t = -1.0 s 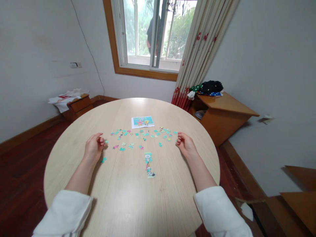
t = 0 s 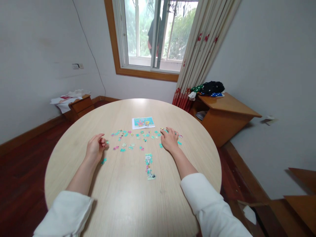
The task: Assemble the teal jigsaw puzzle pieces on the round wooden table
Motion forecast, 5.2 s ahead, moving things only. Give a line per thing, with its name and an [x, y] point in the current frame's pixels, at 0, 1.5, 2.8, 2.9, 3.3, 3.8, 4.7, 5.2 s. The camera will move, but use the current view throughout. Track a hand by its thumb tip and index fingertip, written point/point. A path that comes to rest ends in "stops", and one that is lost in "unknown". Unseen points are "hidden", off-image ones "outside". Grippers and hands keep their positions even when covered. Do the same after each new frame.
left hand: [105, 136]/[103, 135] [88, 137]/[86, 138] [120, 142]/[122, 138] [118, 140]/[120, 137] [110, 136]/[111, 138] [112, 137]/[110, 139] stops

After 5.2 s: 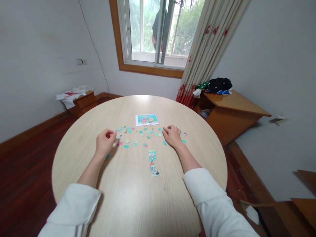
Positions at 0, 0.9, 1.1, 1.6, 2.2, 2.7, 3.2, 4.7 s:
left hand: [116, 133]/[114, 136] [116, 133]/[114, 136] [116, 133]/[114, 136] [116, 133]/[114, 136] [116, 133]/[114, 136] [116, 133]/[114, 136] [117, 133]/[115, 136] [108, 130]/[110, 132]
right hand: [163, 131]/[162, 129] [166, 131]/[163, 129] [168, 132]/[164, 129] [165, 132]/[163, 130] [165, 131]/[166, 131] [166, 131]/[162, 130] [168, 132]/[162, 131] [158, 139]/[150, 139]

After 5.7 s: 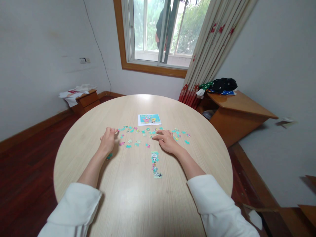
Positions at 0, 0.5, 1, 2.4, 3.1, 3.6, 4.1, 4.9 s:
light green and teal puzzle piece: hidden hidden hidden [111, 140] [111, 140] [112, 140] [124, 144] [149, 153]
left hand: [113, 129]/[114, 134] [109, 129]/[111, 134] [105, 130]/[107, 133] [113, 140]/[114, 139] [112, 139]/[112, 139] [112, 141]/[111, 140] unknown

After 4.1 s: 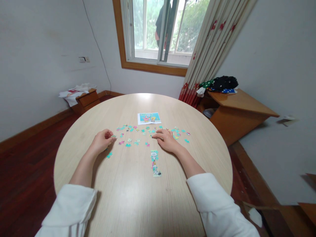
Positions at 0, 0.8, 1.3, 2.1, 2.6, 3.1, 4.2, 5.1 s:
light green and teal puzzle piece: [124, 143] [148, 152] [150, 154] [149, 152] [149, 152] [149, 151] [148, 152] [151, 152]

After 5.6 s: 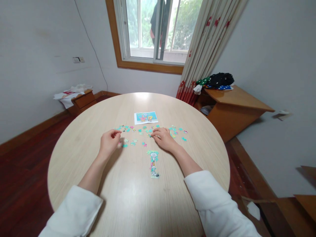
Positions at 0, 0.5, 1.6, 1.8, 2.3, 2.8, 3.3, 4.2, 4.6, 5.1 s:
left hand: [119, 135]/[122, 134] [109, 135]/[112, 135] [112, 134]/[116, 132] [106, 132]/[110, 131] [104, 131]/[105, 131] [115, 133]/[118, 131] [120, 136]/[122, 133] [115, 134]/[118, 134] [111, 133]/[114, 134] [111, 133]/[114, 135]
right hand: [155, 136]/[150, 137] [153, 138]/[151, 139] [154, 139]/[152, 140] [154, 139]/[153, 141] [153, 139]/[154, 141] [153, 139]/[151, 138] [154, 139]/[151, 139] [185, 126]/[181, 125] [191, 125]/[188, 126] [189, 127]/[186, 128]

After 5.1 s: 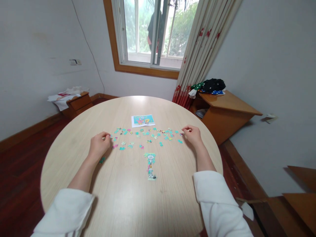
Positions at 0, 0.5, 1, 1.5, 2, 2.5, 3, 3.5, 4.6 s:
teal puzzle piece with dark spot: [150, 141] [150, 141] [150, 141] [150, 141] [150, 141] [150, 141] [150, 141] [149, 141] [154, 135]
right hand: [185, 130]/[182, 131] [184, 130]/[181, 131] [183, 130]/[181, 131] [182, 129]/[180, 130] [182, 130]/[179, 130] [179, 130]/[177, 130] [150, 143]/[148, 140] [150, 143]/[149, 141] [155, 135]/[154, 137]

